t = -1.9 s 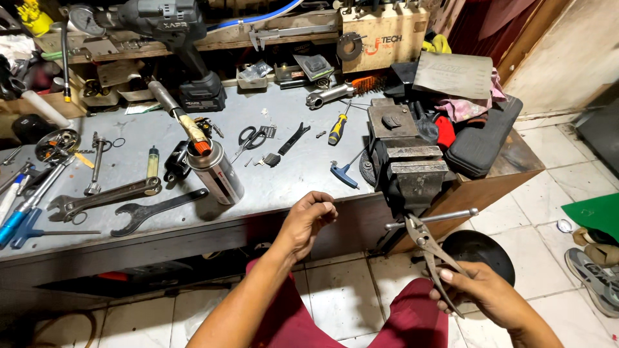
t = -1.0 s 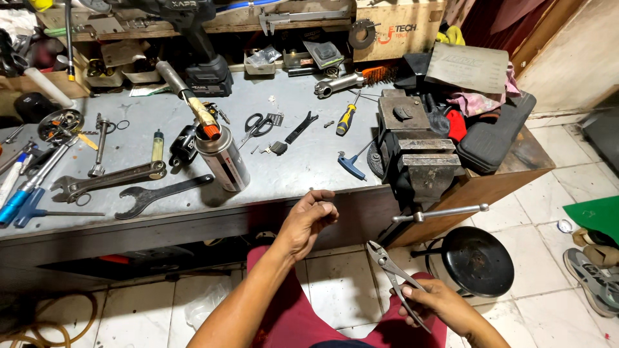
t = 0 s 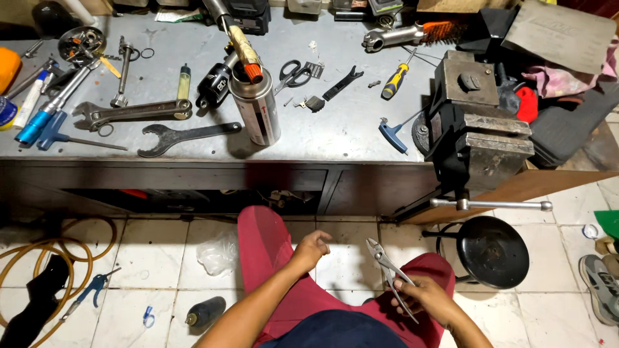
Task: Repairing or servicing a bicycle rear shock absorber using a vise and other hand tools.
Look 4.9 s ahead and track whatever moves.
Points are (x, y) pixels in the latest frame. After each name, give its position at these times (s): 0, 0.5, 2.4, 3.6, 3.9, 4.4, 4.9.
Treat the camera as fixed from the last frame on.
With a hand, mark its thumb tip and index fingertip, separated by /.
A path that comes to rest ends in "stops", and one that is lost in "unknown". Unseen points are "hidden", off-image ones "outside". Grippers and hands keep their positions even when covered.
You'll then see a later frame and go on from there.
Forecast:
metal slip-joint pliers: (389, 270) (382, 272) (380, 271) (487, 254) (512, 220) (506, 216) (460, 220)
small dark metal part: (314, 103) (314, 103) (372, 117) hidden hidden hidden hidden
steel vise handle: (490, 205) (490, 205) (490, 205) (490, 205) (488, 202) (467, 200) (448, 203)
left hand: (328, 251)/(332, 241) (358, 204)/(370, 209) (370, 127)/(368, 104) (471, 120)/(462, 119) (467, 127)/(460, 120) stops
right hand: (397, 282)/(392, 290) (386, 285)/(383, 293) (384, 287)/(378, 279) (464, 253)/(455, 246) (488, 222)/(489, 205) (481, 218)/(482, 205) (445, 222)/(452, 205)

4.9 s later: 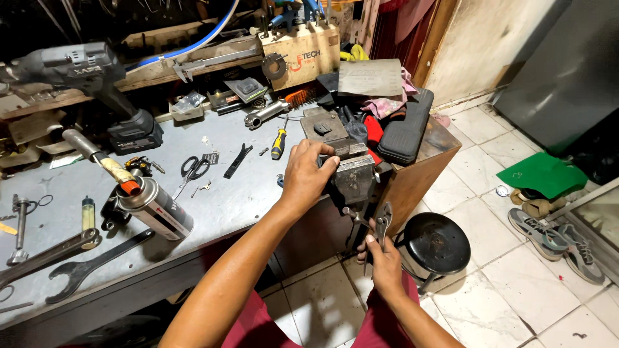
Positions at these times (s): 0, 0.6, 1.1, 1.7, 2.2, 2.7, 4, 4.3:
metal slip-joint pliers: (381, 230) (384, 231) (278, 216) (261, 182) (273, 182) stops
butane canister blowtorch: (146, 201) (146, 201) (146, 201) (149, 198) (294, 288) (374, 255) (395, 245) (393, 247)
left hand: (335, 159)/(332, 155) (310, 234)/(312, 222) (262, 309)/(266, 302) (183, 206)/(134, 198) (294, 282)/(290, 272) (378, 289)/(353, 242) (407, 281)/(374, 229) (406, 281)/(373, 229)
right hand: (371, 237)/(371, 220) (375, 241)/(376, 222) (294, 233)/(290, 211) (272, 194)/(271, 177) (370, 309)/(376, 296) (411, 272)/(403, 268) (420, 244)/(438, 256) (417, 245)/(431, 252)

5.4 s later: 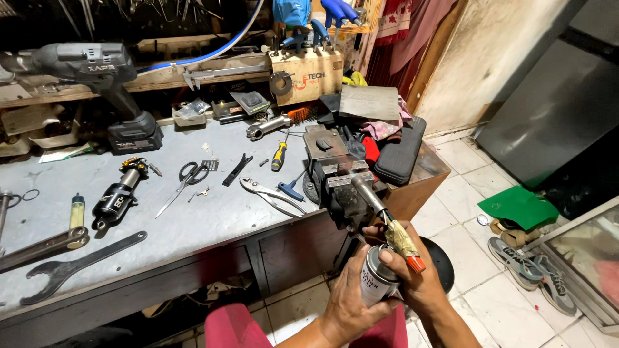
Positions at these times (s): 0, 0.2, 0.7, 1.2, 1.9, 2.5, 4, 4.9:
left hand: (395, 301)/(364, 247) (390, 299)/(365, 246) (397, 302)/(367, 247) (397, 302)/(367, 248) (300, 304)/(290, 313) (260, 320)/(258, 325) stops
right hand: (381, 253)/(379, 229) (388, 254)/(389, 228) (415, 271)/(434, 267) (411, 275)/(431, 257) (381, 278)/(404, 246) (381, 280)/(405, 250) stops

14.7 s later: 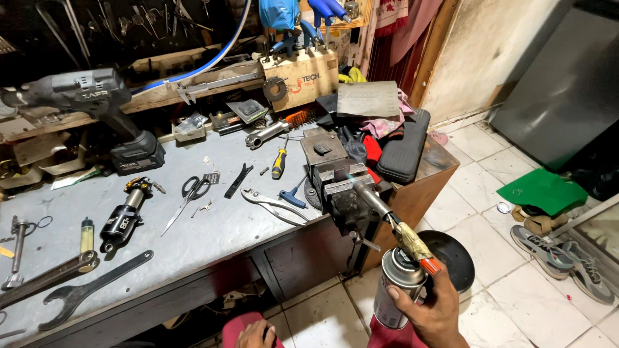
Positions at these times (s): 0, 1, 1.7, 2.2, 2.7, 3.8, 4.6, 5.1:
left hand: (274, 326)/(270, 332) (274, 325)/(271, 332) (378, 242)/(388, 240) (334, 297)/(331, 286) (290, 338)/(289, 332) stops

